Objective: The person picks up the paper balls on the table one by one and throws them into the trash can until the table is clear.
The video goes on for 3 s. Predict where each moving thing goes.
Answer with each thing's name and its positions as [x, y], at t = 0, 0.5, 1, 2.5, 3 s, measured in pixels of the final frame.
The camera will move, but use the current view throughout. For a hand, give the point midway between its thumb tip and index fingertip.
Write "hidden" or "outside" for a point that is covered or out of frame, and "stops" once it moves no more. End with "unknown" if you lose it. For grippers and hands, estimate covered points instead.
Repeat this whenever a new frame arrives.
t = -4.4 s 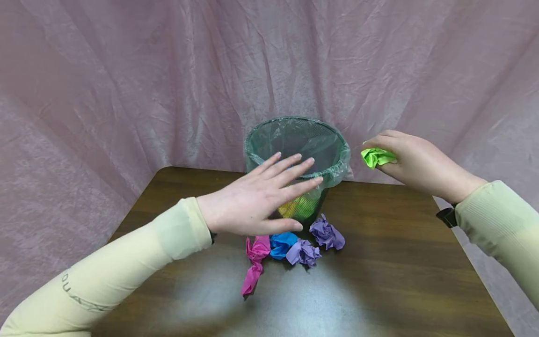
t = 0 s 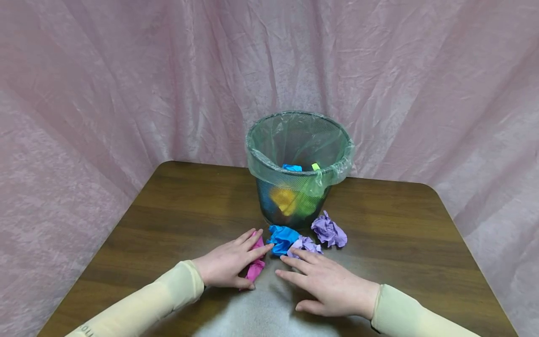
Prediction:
pink paper ball: [256, 257] [256, 258] [252, 267] [221, 229] [211, 188]
left hand: [262, 265] [261, 263] [253, 264] [224, 225] [219, 179]
right hand: [284, 289] [281, 291] [279, 296] [269, 286] [274, 270]

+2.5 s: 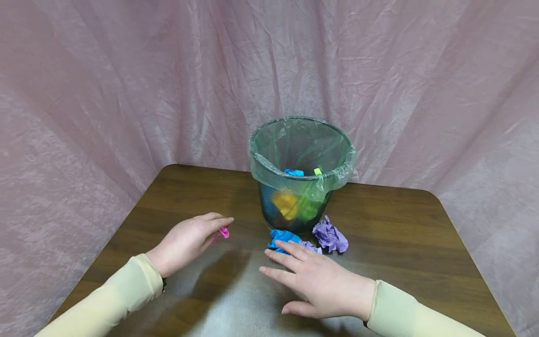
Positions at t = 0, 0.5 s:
pink paper ball: [223, 231] [214, 190]
left hand: [225, 227] [222, 181]
right hand: [269, 289] [275, 272]

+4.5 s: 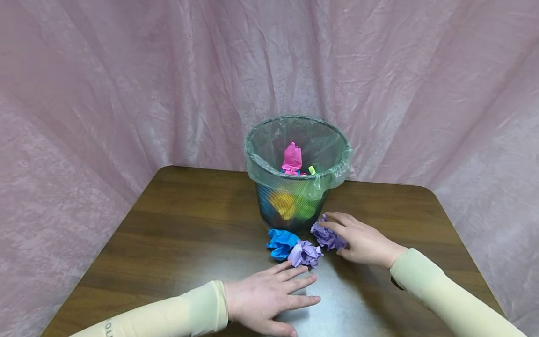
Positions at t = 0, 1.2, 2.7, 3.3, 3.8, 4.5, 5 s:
purple paper ball: [328, 235] [340, 244] [376, 228] [378, 178] [353, 135] [309, 143] [303, 169]
right hand: [326, 236] [332, 241] [371, 230] [375, 180] [345, 139] [305, 134] [335, 133]

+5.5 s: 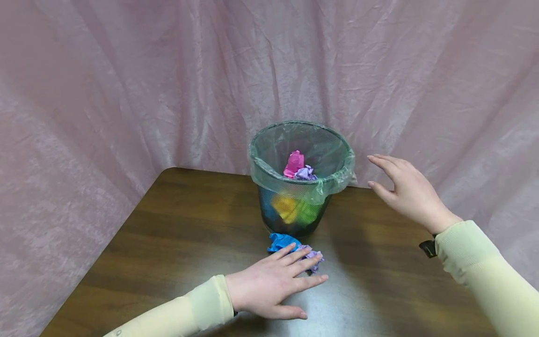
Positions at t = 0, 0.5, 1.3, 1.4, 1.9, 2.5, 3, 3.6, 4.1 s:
light purple paper ball: [310, 259] [310, 259] [310, 259] [310, 259] [304, 259] [309, 267] [316, 274] [343, 267] [374, 237]
left hand: [313, 295] [308, 307] [272, 265] stops
right hand: [365, 171] [342, 219] [300, 264] [299, 264] [301, 267] [301, 270] [310, 273] [337, 264] [367, 238]

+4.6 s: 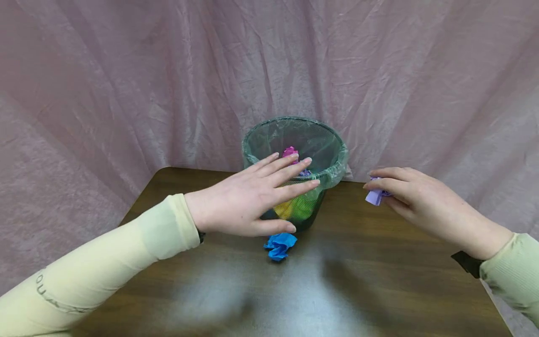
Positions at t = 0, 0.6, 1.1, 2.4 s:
light purple paper ball: [376, 194] [342, 160] [300, 146] [287, 198]
left hand: [303, 206] [273, 162] [253, 148] unknown
right hand: [371, 196] [336, 161] [293, 147] [324, 130]

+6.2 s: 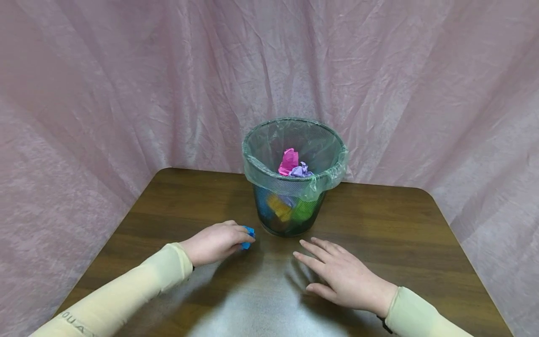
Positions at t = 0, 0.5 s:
blue paper ball: [247, 238] [252, 209]
left hand: [247, 244] [251, 219]

